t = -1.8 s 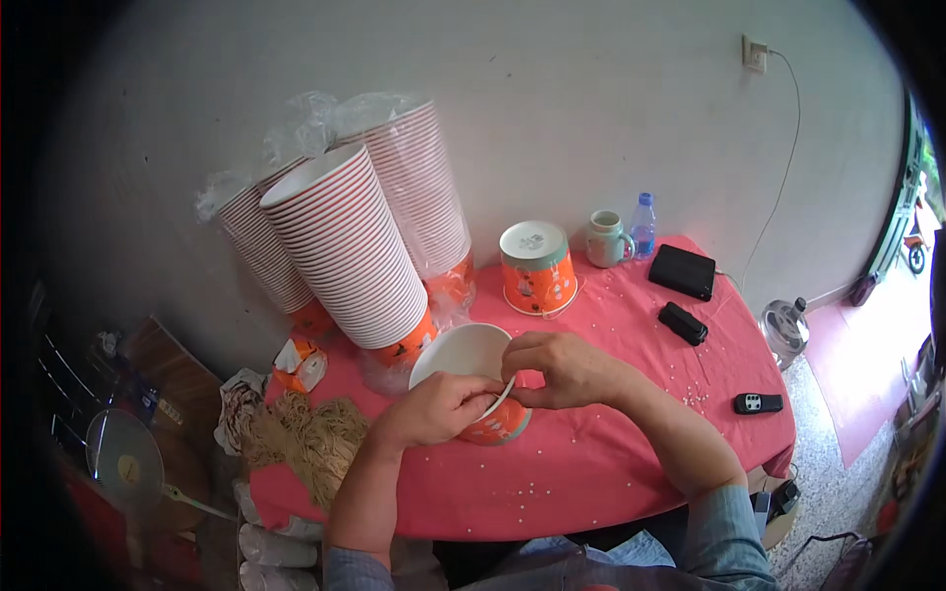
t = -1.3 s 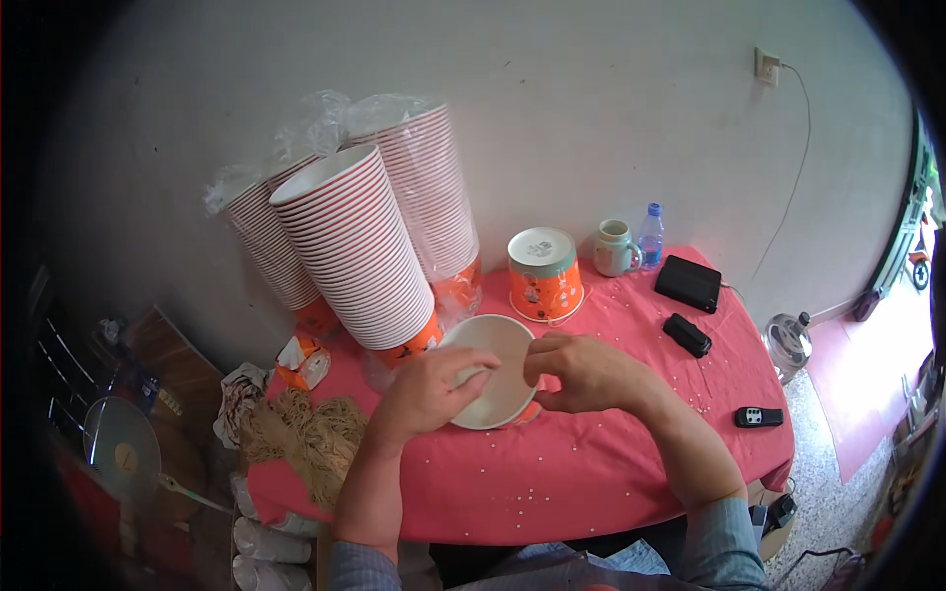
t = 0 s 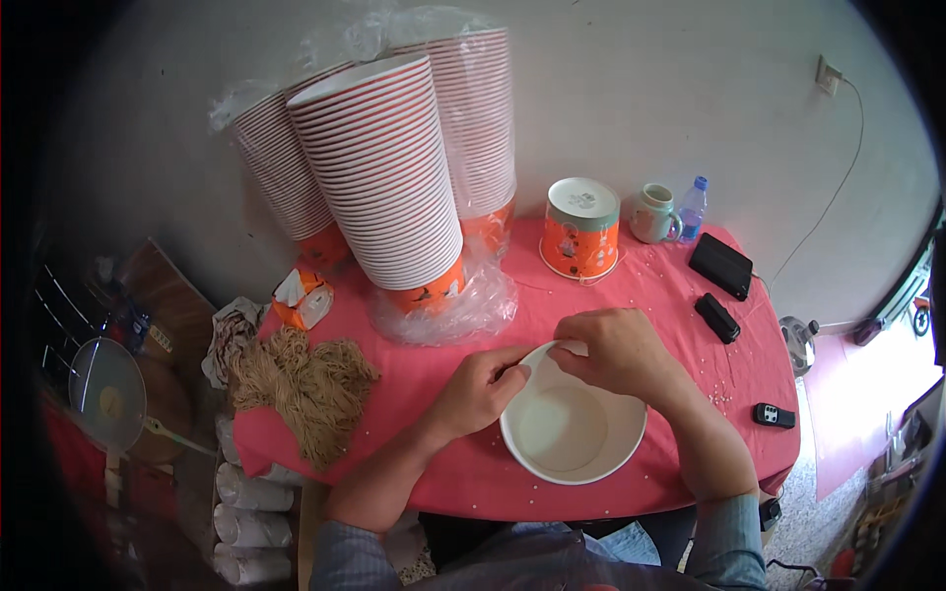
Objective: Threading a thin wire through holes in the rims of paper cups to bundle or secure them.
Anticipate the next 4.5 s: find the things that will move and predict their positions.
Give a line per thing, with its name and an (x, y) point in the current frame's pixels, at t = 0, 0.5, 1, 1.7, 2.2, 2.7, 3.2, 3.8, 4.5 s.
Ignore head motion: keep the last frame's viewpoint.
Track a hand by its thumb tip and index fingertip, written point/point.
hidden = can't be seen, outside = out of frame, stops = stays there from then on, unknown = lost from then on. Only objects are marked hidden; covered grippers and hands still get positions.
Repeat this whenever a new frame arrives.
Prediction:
orange paper bucket with white interior: (572, 412) (578, 416) (581, 419) (510, 416) (509, 415) (526, 407) (549, 390) stops
thin piece of tan twine: hidden hidden hidden hidden hidden hidden hidden (332, 372) (615, 286)
left hand: (528, 368)/(546, 358) (530, 364)/(552, 347) (536, 357)/(553, 351) (529, 354)/(533, 340) (524, 358)/(518, 341) (529, 337)/(526, 325) (333, 372)/(324, 376) (344, 361)/(343, 364) (608, 291)/(600, 293)
right hand: (564, 355)/(567, 343) (561, 352)/(575, 344) (562, 358)/(576, 349) (561, 358)/(563, 358) (549, 365)/(537, 355) (568, 333)/(560, 321) (583, 322)/(585, 309) (584, 329)/(579, 321) (620, 308)/(599, 254)

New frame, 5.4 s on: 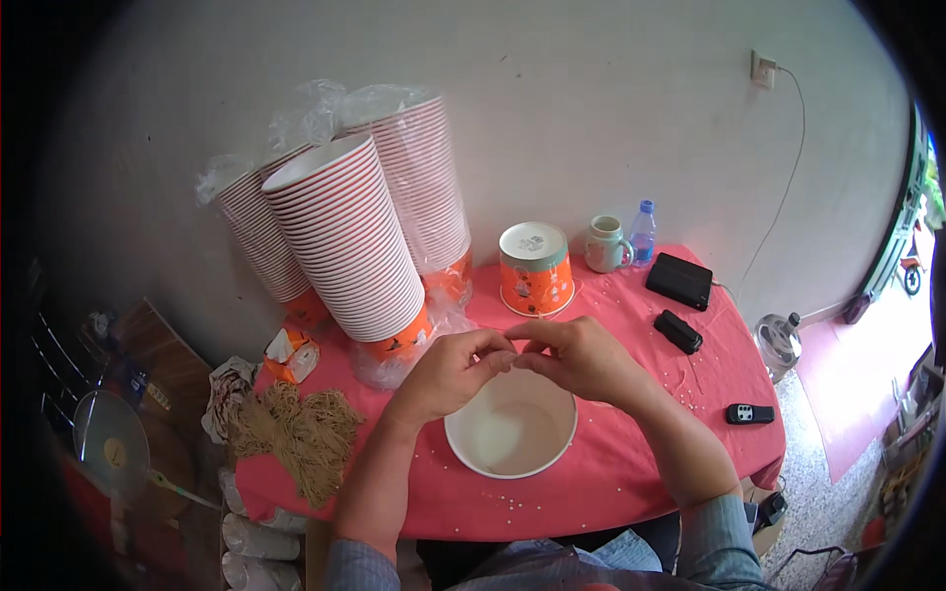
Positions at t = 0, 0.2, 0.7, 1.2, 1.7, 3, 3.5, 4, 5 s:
orange paper bucket with white interior: (511, 418) (511, 418) (470, 410) (468, 405) (468, 405) (464, 343) stops
thin piece of tan twine: (517, 352) (512, 351) (570, 368) (568, 377) (568, 390) (506, 347) (500, 349) (503, 349) (509, 347)
left hand: (513, 360)/(512, 355) (506, 355)/(504, 350) (485, 359)/(492, 345) (385, 350)/(384, 342) (385, 373)/(383, 369) (474, 369)/(471, 356) (478, 369)/(474, 349) (488, 377)/(483, 344) (493, 366)/(495, 344)
right hand: (521, 361)/(515, 339) (522, 355)/(521, 348) (535, 344)/(531, 340) (540, 345)/(539, 341) (536, 347)/(537, 344) (514, 353)/(513, 351) (512, 356)/(513, 352) (513, 355)/(516, 352) (517, 356)/(521, 349)

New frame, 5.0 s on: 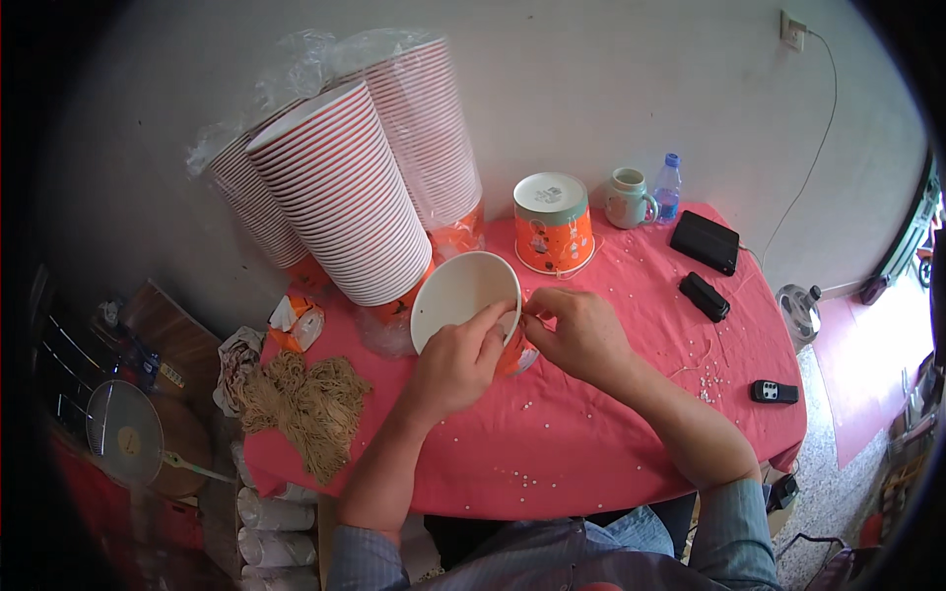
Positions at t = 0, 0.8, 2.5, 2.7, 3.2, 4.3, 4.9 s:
orange paper bucket with white interior: (471, 310) (494, 326) stops
thin piece of tan twine: (523, 310) (525, 298) (556, 285) (557, 286) (557, 324) stops
left hand: (506, 332)/(508, 307) (476, 279)/(473, 281) (557, 315)/(560, 322) (544, 300)/(548, 314) (534, 292)/(541, 308) (538, 299)/(540, 306) (541, 301)/(551, 304)
right hand: (533, 320)/(537, 312) (567, 297)/(559, 280) (572, 265)/(563, 258) (595, 282)/(584, 274) (574, 318)/(579, 293) (589, 285)/(591, 277) (556, 296)/(553, 292)

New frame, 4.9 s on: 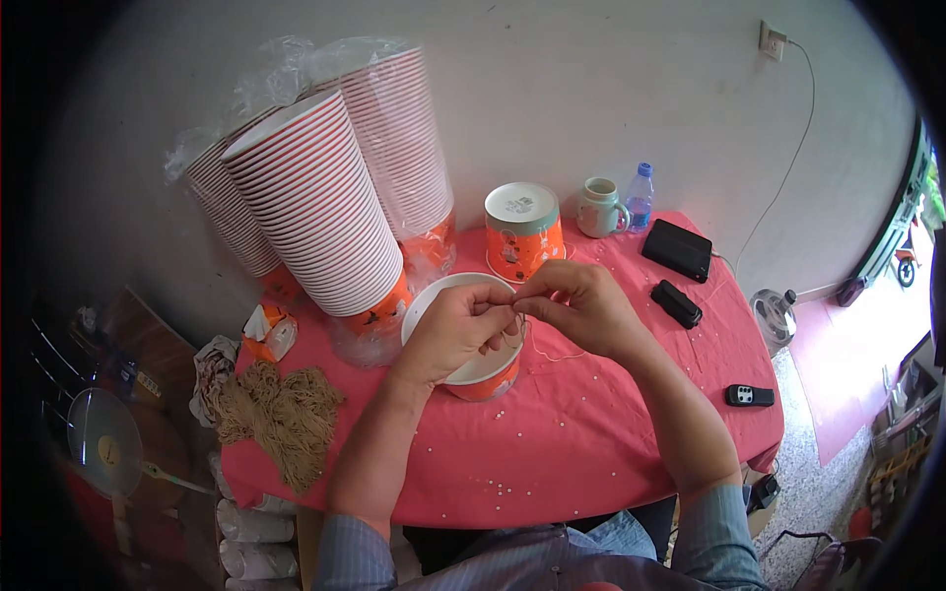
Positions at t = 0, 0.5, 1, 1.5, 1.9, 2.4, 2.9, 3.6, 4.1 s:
thin piece of tan twine: (529, 331) (525, 327) (522, 324) (524, 324) (517, 315) (516, 316) (521, 319) (523, 324) (523, 312)
left hand: (513, 311)/(522, 313) (507, 301)/(517, 305) (506, 298)/(514, 296) (502, 299)/(513, 310) (502, 312)/(510, 325) (503, 313)/(510, 331) (512, 323)/(518, 331) (513, 316)/(518, 324) (515, 311)/(511, 311)

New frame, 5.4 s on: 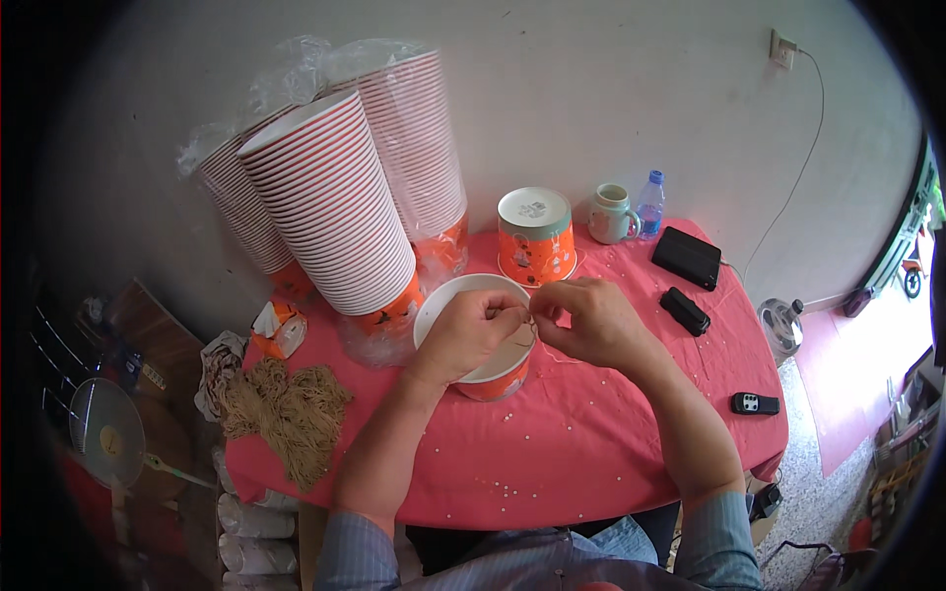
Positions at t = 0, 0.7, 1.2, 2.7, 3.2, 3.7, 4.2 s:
thin piece of tan twine: (532, 332) (538, 329) (540, 329) (537, 321) (550, 302) (553, 312) (600, 282)
left hand: (527, 308)/(532, 312) (523, 308)/(527, 314) (525, 316)/(529, 318) (522, 306)/(526, 308) (527, 314)/(528, 309) (546, 324)/(547, 313) (536, 337)/(532, 334)
right hand: (545, 323)/(541, 311) (554, 305)/(551, 291) (547, 310)/(542, 304) (548, 326)/(541, 314) (568, 290)/(567, 292) (560, 305)/(563, 310) (679, 212)/(674, 227)

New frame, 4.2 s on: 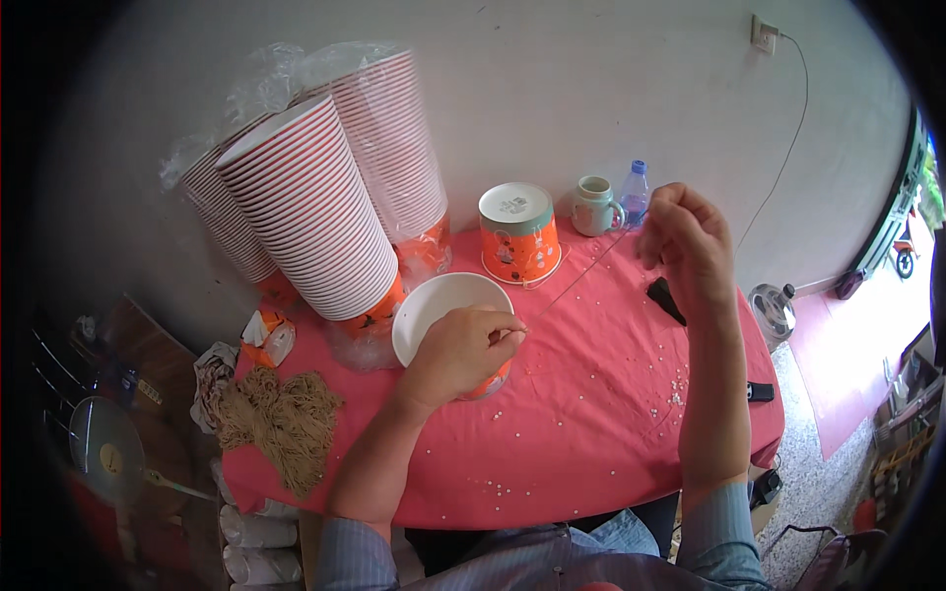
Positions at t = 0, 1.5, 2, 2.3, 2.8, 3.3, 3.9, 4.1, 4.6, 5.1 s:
orange paper bucket with white interior: (454, 334) (446, 333) (450, 334) (458, 333) (538, 348) (543, 347) stops
thin piece of tan twine: (581, 275) (610, 279) (587, 320) (524, 308) (507, 338) (503, 346) (495, 352) stops
left hand: (520, 334)/(516, 331) (507, 326)/(510, 321) (386, 281)/(381, 287) (390, 323)/(388, 322) (468, 368)/(471, 367) (484, 393)/(477, 334) (488, 390)/(481, 336) stops
right hand: (659, 200)/(655, 216) (795, 207)/(776, 188) (660, 220)/(645, 214) (531, 299)/(525, 286) (526, 336)/(529, 335) (524, 349)/(531, 350) (520, 357)/(524, 356) (520, 359)/(524, 358) (512, 359)/(518, 357) (508, 361)/(510, 357)

